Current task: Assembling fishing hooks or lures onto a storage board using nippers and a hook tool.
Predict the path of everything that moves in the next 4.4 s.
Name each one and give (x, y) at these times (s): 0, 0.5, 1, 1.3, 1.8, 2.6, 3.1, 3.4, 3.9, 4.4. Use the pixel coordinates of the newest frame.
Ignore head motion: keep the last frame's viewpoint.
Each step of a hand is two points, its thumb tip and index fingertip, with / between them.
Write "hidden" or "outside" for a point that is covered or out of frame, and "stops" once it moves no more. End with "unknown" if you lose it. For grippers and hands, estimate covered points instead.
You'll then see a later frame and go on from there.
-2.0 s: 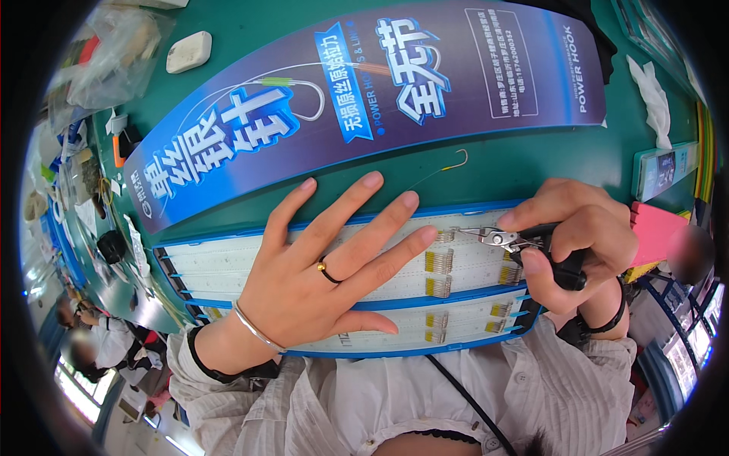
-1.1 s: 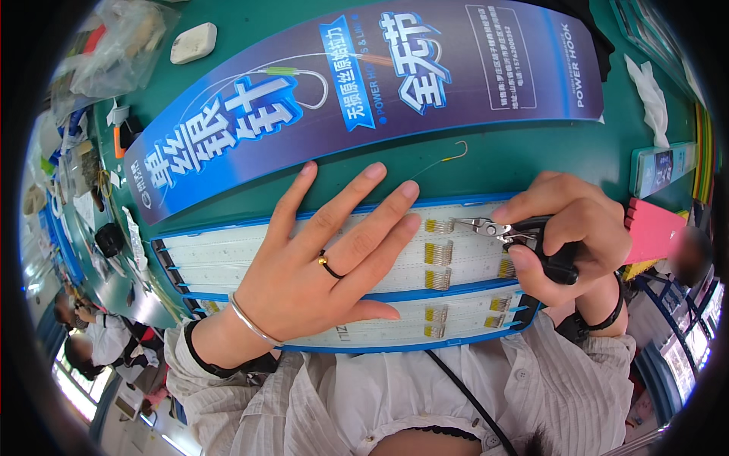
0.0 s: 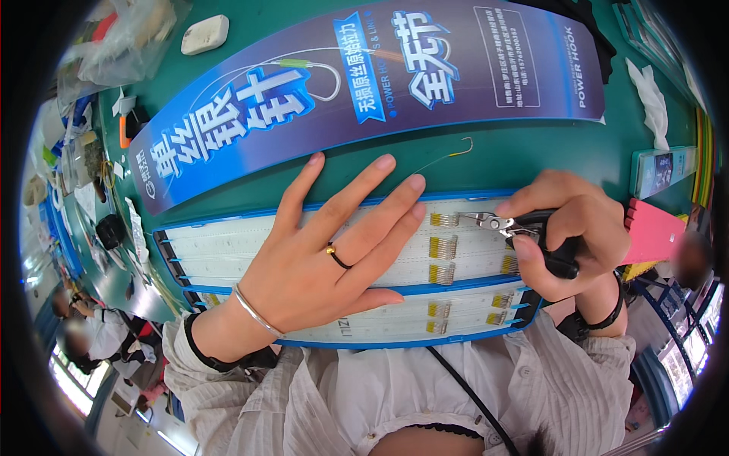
black-handled metal nippers: (523, 228) (570, 221) (595, 215) (590, 184) (578, 209) (587, 175) (567, 243) (557, 255) (601, 200) (594, 200)
left hand: (402, 300)/(407, 217) (425, 294)/(435, 212) (451, 160)/(443, 138) (448, 159)/(442, 141) (427, 169)/(425, 161) (448, 159)/(442, 124) (441, 190)/(444, 133) (449, 215)/(468, 171) (440, 205)/(460, 178) (453, 264)/(450, 257)
right hand: (519, 239)/(554, 246) (556, 211)/(578, 219) (580, 209)/(590, 205) (583, 177)/(591, 181) (562, 205)/(586, 202) (590, 166)/(597, 165) (571, 235)/(580, 229) (559, 249)/(570, 238) (592, 193)/(608, 189) (584, 193)/(599, 187)

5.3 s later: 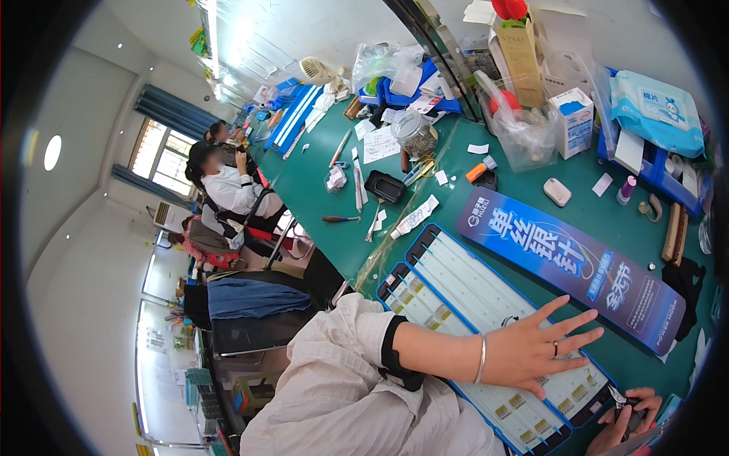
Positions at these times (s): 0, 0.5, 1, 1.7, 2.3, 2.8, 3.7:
black-handled metal nippers: (627, 407) (626, 407) (613, 404) stops
left hand: (534, 402)/(586, 360) (537, 402)/(582, 361) (523, 401)/(578, 369) (563, 366)/(587, 363) (571, 368)/(583, 365) (574, 366)/(584, 364) (577, 363)/(582, 362)
right hand: (624, 403)/(636, 402) (624, 404)/(635, 403) (603, 403)/(616, 409) (600, 404)/(613, 411) (599, 404)/(614, 408) (605, 405)/(621, 410) (604, 407)/(621, 411)

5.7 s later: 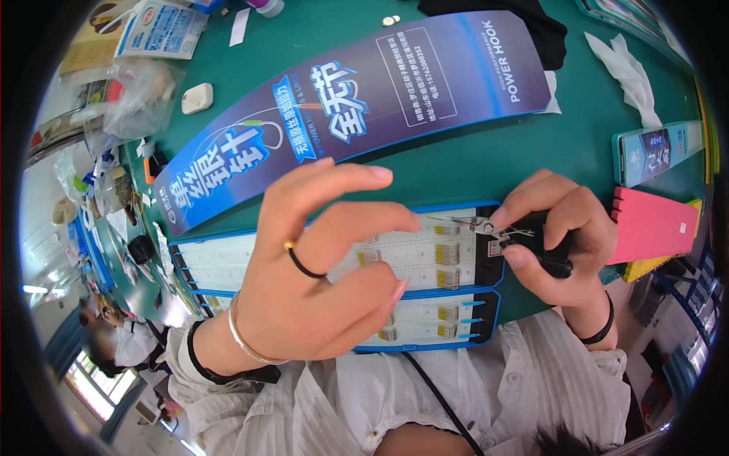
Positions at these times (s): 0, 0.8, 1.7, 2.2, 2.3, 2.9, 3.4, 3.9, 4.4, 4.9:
black-handled metal nippers: (521, 234) (525, 240) (525, 236) (523, 240) (548, 243) (683, 277) (684, 281) (686, 284) outside outside
left hand: (381, 280)/(358, 286) (424, 323)/(427, 239) (413, 314)/(407, 233) (403, 325)/(399, 230) (378, 336)/(367, 229) (322, 311)/(280, 254) (326, 306)/(279, 249) (321, 312)/(268, 256) (444, 422)/(507, 428) (591, 390)/(613, 390)
right hand: (500, 252)/(549, 246) (529, 245)/(559, 247) (525, 242)/(556, 245) (523, 240)/(556, 247) (535, 243)/(572, 242) (687, 264)/(693, 265) (671, 240)/(676, 240) (694, 272)/(691, 266) outside outside

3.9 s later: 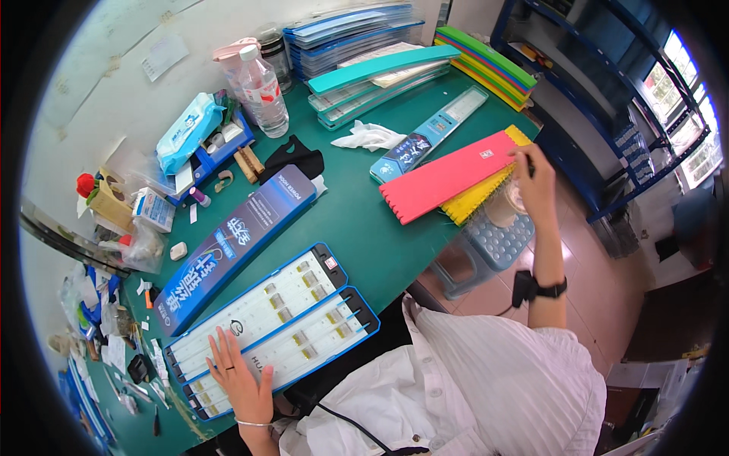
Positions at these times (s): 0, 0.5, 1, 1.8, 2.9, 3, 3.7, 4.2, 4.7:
black-handled metal nippers: (530, 166) (503, 331) (575, 298) (622, 267) (619, 261) (623, 263) (617, 261) (622, 263) (619, 254)
fishing hook with long thin leader: hidden (443, 328) (580, 327) hidden hidden hidden (656, 247) (657, 247) (649, 233)
left hand: (270, 363)/(229, 332) (358, 370)/(311, 274) (488, 283)/(500, 261) (480, 211)/(486, 210) (491, 217)/(489, 213) (491, 221)/(489, 218) (509, 216)/(508, 213) (502, 210)/(499, 204) (501, 199)/(499, 209)
right hand: (522, 154)/(519, 155) (457, 315)/(452, 311) (583, 326)/(583, 314) (663, 266)/(652, 270) (658, 251)/(654, 254) (661, 255)/(656, 258) (653, 252)/(650, 252) (654, 257)/(654, 256) (649, 247)/(650, 245)

